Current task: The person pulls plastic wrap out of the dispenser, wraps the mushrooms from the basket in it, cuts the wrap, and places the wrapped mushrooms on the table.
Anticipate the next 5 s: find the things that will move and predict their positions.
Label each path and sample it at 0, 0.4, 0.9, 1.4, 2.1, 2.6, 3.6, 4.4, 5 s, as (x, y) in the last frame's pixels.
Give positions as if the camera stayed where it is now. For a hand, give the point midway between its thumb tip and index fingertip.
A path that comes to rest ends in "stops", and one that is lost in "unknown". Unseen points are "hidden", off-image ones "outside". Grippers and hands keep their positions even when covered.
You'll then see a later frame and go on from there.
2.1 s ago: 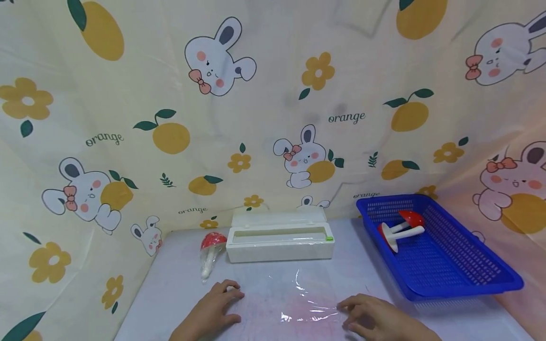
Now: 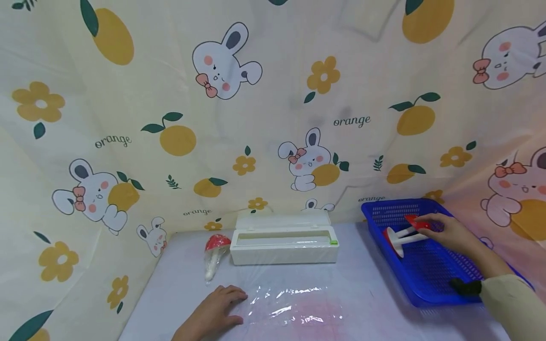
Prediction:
red and white toy mushroom: (402, 241) (402, 240) (403, 242) (404, 241) (398, 218) (367, 218) (305, 269) (281, 286) (282, 287)
right hand: (420, 226) (424, 231) (425, 239) (423, 240) (422, 220) (391, 218) (329, 265) (302, 285) (305, 287)

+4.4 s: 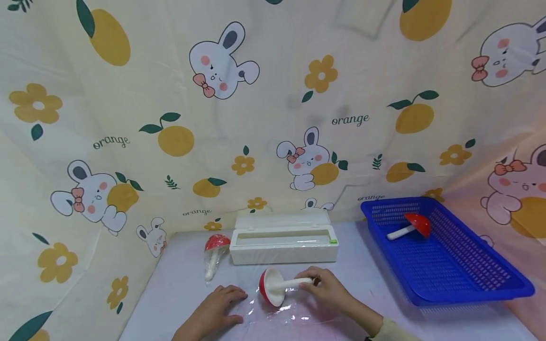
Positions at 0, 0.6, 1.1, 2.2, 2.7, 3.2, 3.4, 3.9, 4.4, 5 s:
clear plastic wrap sheet: (290, 304) (289, 305) (289, 305) (292, 298) (293, 295) (297, 294) (297, 293) (297, 291) (293, 284) (291, 280)
left hand: (252, 309) (251, 316) (248, 314) (270, 277) (275, 277) (275, 275) stops
right hand: (302, 284) (305, 287) (305, 289) (304, 288) (316, 285) (337, 313) (341, 317) (337, 301) (321, 270) (310, 269)

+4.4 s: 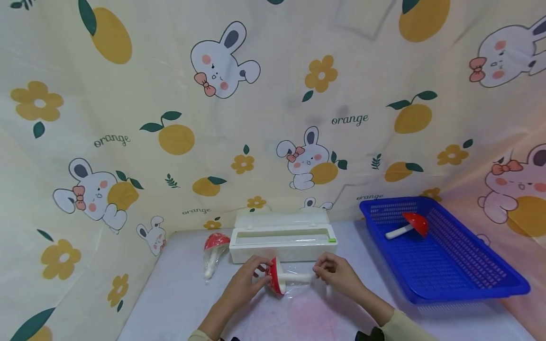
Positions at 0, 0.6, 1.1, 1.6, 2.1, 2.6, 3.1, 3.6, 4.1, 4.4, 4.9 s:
red and white toy mushroom: (284, 277) (284, 276) (284, 273) (282, 270) (282, 266) (281, 261) (281, 257) (281, 252) (281, 249) (279, 240) (278, 227)
clear plastic wrap sheet: (293, 282) (290, 279) (289, 276) (288, 273) (288, 269) (287, 263) (288, 258) (287, 252) (288, 249) (286, 241) (285, 231)
left hand: (277, 271) (276, 270) (276, 267) (275, 267) (274, 263) (278, 260) (279, 256) (278, 249) (278, 249) (276, 241) (273, 229)
right hand: (320, 269) (309, 267) (307, 276) (306, 275) (306, 272) (304, 265) (304, 262) (306, 257) (306, 250) (306, 242) (303, 228)

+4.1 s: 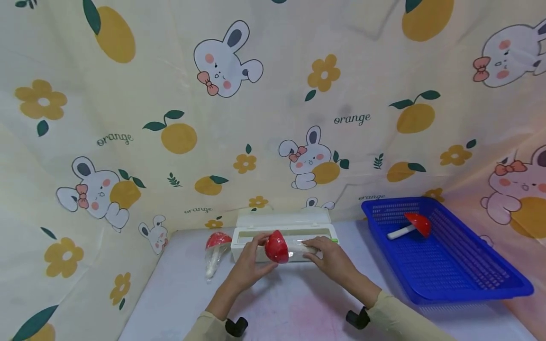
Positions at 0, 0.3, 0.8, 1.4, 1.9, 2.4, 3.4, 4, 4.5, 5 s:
red and white toy mushroom: (282, 248) (281, 239) (279, 227) (280, 218) (281, 210) (281, 204) (281, 252) (283, 279) (284, 278) (284, 273)
clear plastic wrap sheet: (289, 248) (288, 240) (287, 231) (289, 225) (290, 220) (289, 217) (289, 250) (290, 271) stops
left hand: (279, 248) (277, 240) (274, 229) (274, 220) (275, 213) (274, 207) (276, 251) (279, 278) (280, 276) (279, 271)
right hand: (308, 249) (307, 241) (304, 228) (306, 218) (308, 210) (309, 204) (309, 254) (309, 286) stops

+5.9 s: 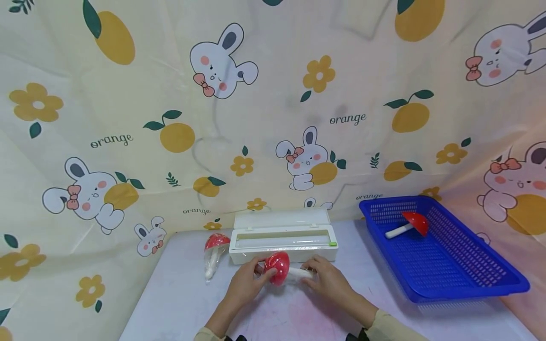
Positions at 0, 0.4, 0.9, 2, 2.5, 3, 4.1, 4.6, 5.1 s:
red and white toy mushroom: (283, 270) (283, 267) (284, 263) (284, 256) (280, 237) (277, 227) (278, 223) (278, 256) (282, 273)
clear plastic wrap sheet: (289, 267) (289, 265) (289, 262) (289, 255) (286, 238) (284, 230) (285, 226) (285, 254) (288, 267)
left hand: (278, 264) (279, 261) (276, 259) (278, 254) (274, 239) (272, 228) (273, 226) (274, 255) (278, 270)
right hand: (307, 275) (307, 272) (308, 269) (308, 261) (306, 242) (303, 229) (306, 224) (305, 260) (306, 279)

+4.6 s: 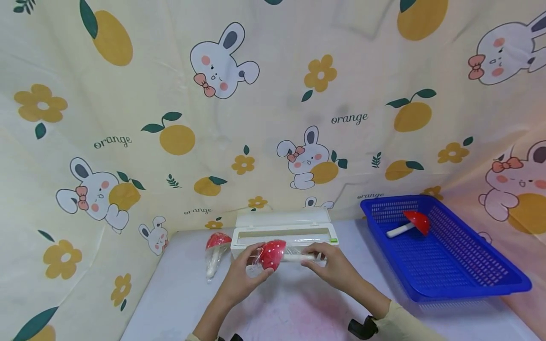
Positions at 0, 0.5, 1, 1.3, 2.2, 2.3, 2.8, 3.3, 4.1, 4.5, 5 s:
red and white toy mushroom: (280, 256) (283, 273) (283, 272) (284, 271) (284, 269) (285, 270) (282, 265) stops
clear plastic wrap sheet: (287, 254) (289, 267) (289, 269) (289, 268) (291, 268) (292, 268) (297, 268) stops
left hand: (275, 255) (279, 269) (279, 269) (280, 269) (281, 268) (281, 266) (290, 255) (311, 241) (328, 233) (335, 236) (337, 240)
right hand: (306, 259) (307, 278) (306, 279) (306, 277) (318, 265) (322, 258) (335, 237) (331, 235) stops

